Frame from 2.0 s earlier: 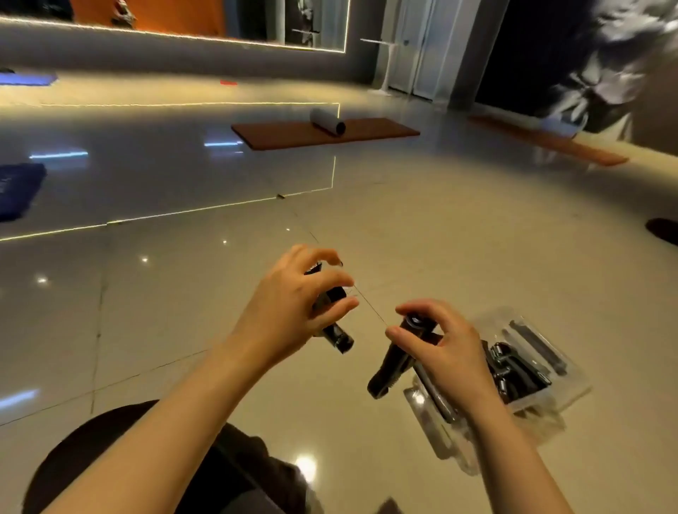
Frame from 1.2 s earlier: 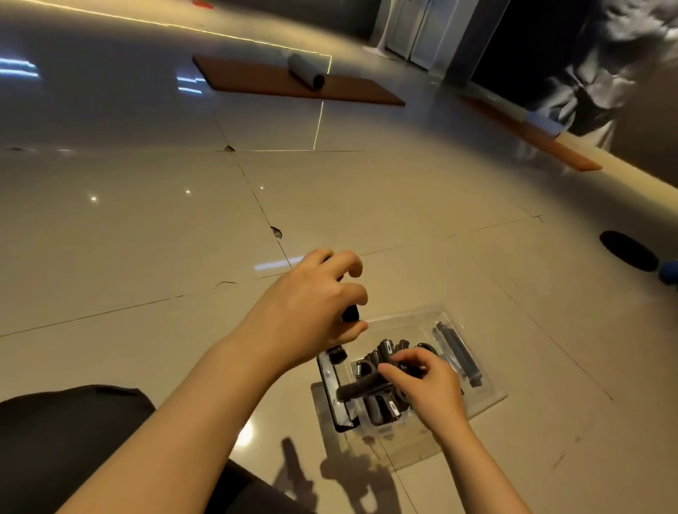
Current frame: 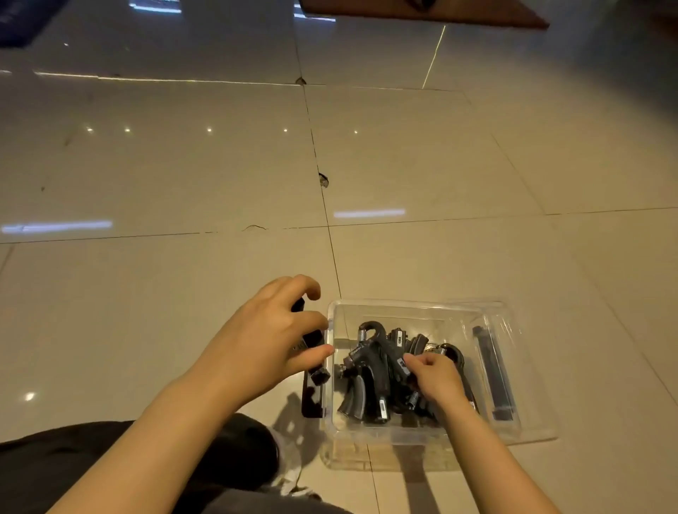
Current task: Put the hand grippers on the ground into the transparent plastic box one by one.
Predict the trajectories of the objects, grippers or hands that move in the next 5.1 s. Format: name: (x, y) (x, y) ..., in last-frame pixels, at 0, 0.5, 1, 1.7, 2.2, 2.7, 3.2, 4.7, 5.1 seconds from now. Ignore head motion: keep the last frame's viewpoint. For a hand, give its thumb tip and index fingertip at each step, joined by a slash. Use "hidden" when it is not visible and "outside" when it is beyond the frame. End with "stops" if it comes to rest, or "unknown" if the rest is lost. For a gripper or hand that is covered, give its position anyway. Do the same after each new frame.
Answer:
black hand gripper: (379, 366) (365, 378) (363, 382) (398, 393) (398, 393) (398, 393) (398, 393) hidden hidden
black hand gripper: (312, 343) (325, 357) (328, 382) (373, 344) (454, 358) (420, 373) (407, 371) hidden hidden
left hand: (327, 353)/(316, 341) (346, 369)/(330, 358) (356, 383)/(335, 380) (397, 341)/(380, 311) (474, 430)/(453, 345) (403, 425)/(398, 362) (399, 418)/(372, 363) outside outside
right hand: (403, 354)/(409, 370) (390, 396)/(394, 388) (386, 394)/(385, 356) (397, 391)/(400, 339) (466, 329)/(478, 313) (458, 370)/(456, 356) (432, 376)/(426, 360) (98, 390)/(93, 371) outside

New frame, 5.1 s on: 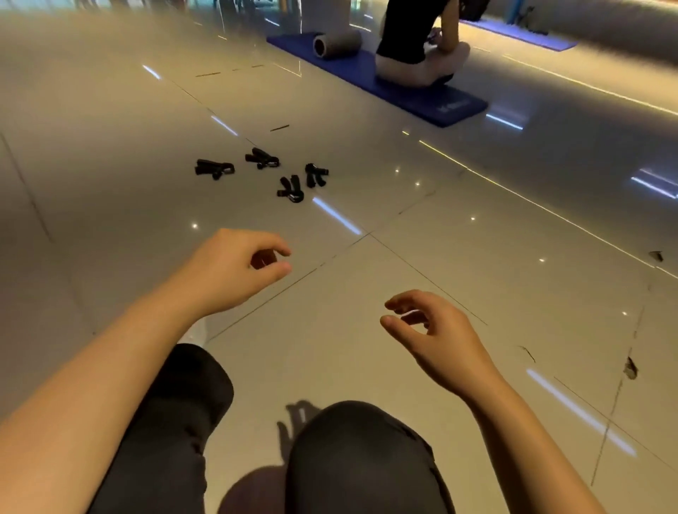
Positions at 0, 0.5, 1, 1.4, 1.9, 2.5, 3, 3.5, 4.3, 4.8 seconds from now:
black hand gripper: (290, 190) (290, 190) (290, 190) (290, 190) (290, 190) (290, 190) (281, 189) (284, 172) (282, 149) (284, 151)
left hand: (290, 264)/(294, 251) (232, 163)/(240, 158) (224, 105)/(231, 105) (256, 125)/(262, 122) (277, 177)/(283, 172) (275, 190)/(296, 183) (259, 198)/(276, 180) (266, 180)/(279, 163) (283, 155)/(289, 150) (287, 158)/(293, 149)
right hand: (382, 312)/(381, 299) (295, 185)/(305, 181) (291, 132)/(304, 132) (299, 155)/(310, 155) (304, 177)/(312, 177) (307, 180)/(312, 171) (305, 182)/(315, 177) (304, 189)/(314, 186) (317, 159)/(318, 157) (316, 178)/(328, 173)

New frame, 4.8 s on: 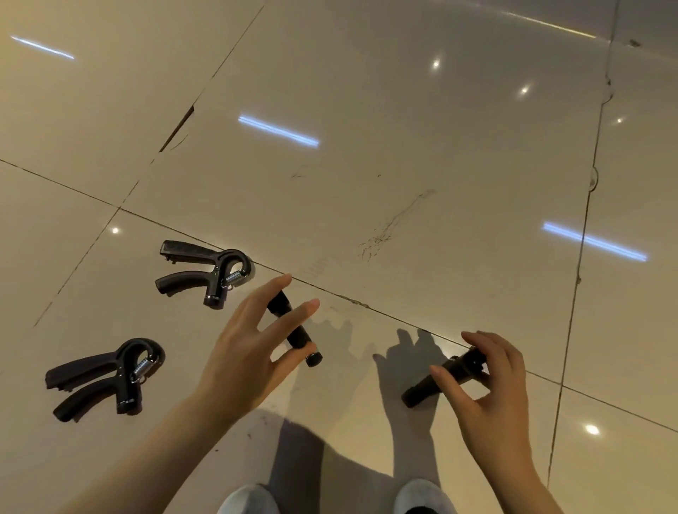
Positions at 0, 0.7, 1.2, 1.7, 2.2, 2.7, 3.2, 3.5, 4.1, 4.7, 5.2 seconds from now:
black hand gripper: (447, 377) hidden hidden hidden hidden hidden outside outside hidden hidden hidden

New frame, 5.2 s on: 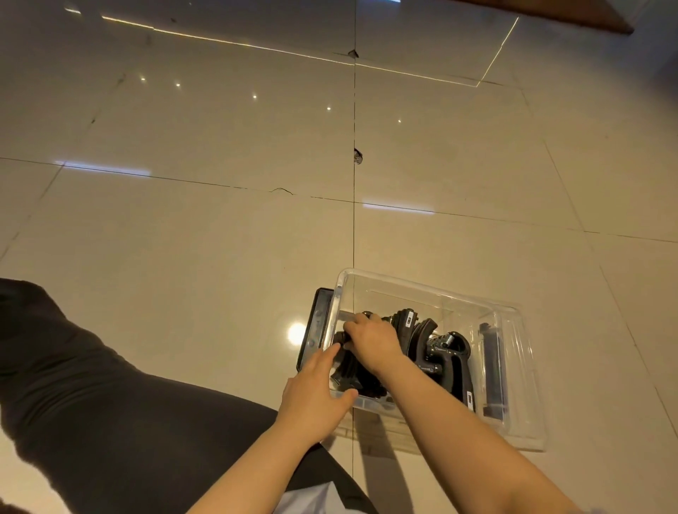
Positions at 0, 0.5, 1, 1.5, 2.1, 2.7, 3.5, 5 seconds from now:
left hand: (356, 385)/(341, 335) (227, 299)/(233, 262) outside outside outside outside outside outside
right hand: (351, 335)/(349, 320) (317, 291)/(316, 277) outside outside outside outside outside outside

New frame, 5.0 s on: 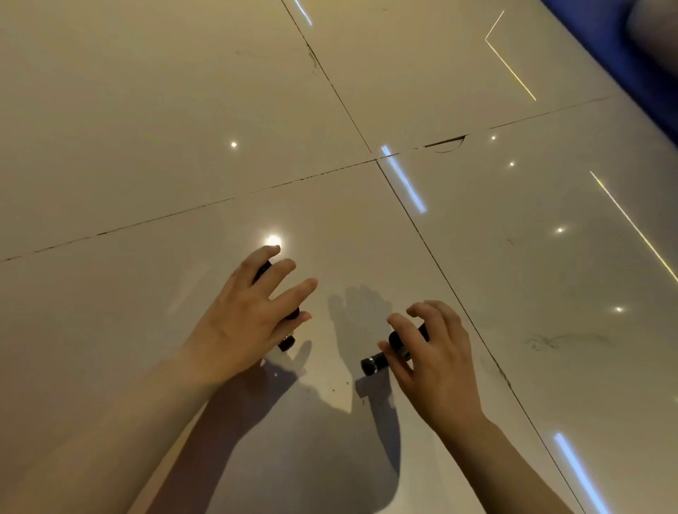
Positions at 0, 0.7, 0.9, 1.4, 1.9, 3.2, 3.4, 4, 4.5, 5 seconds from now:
black hand gripper: (395, 348) outside hidden hidden hidden hidden hidden hidden hidden hidden
black hand gripper: (279, 307) outside hidden hidden hidden hidden hidden hidden hidden hidden
left hand: (307, 311)/(307, 279) outside unknown
right hand: (387, 344)/(395, 323) outside unknown

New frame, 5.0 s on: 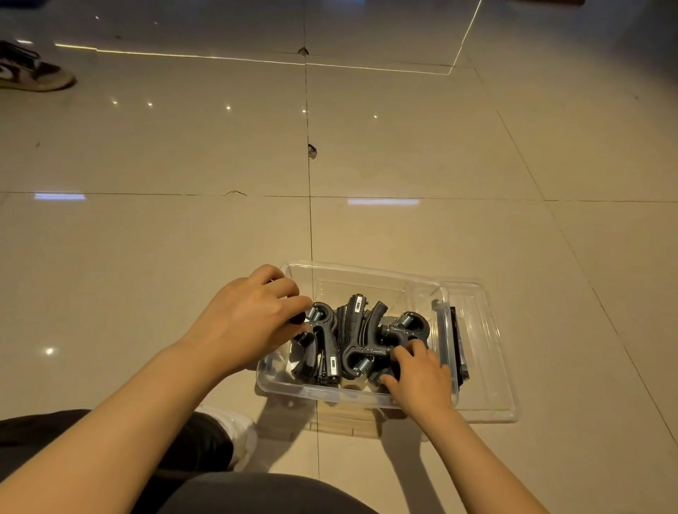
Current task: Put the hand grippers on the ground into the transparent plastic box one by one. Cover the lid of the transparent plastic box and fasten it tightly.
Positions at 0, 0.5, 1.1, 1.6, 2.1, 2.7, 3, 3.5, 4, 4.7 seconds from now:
black hand gripper: (297, 323) (292, 314) (313, 297) (297, 305) (309, 331) (308, 339) (314, 335) stops
left hand: (299, 331)/(301, 313) (296, 300)/(290, 287) (308, 313)/(315, 290) (300, 335)/(307, 311) (268, 323)/(272, 282) (274, 343)/(282, 308) (297, 357)/(298, 320) (312, 378)/(290, 323) (329, 372)/(306, 316) (397, 358)/(387, 331)
right hand: (382, 368)/(392, 346) (325, 312)/(328, 303) (341, 270)/(341, 259) (299, 293)/(312, 263) (306, 318)/(309, 289) (294, 337)/(295, 308) (362, 338)/(370, 305) (417, 371)/(422, 332) (407, 346)/(407, 308) (465, 376)/(486, 361)

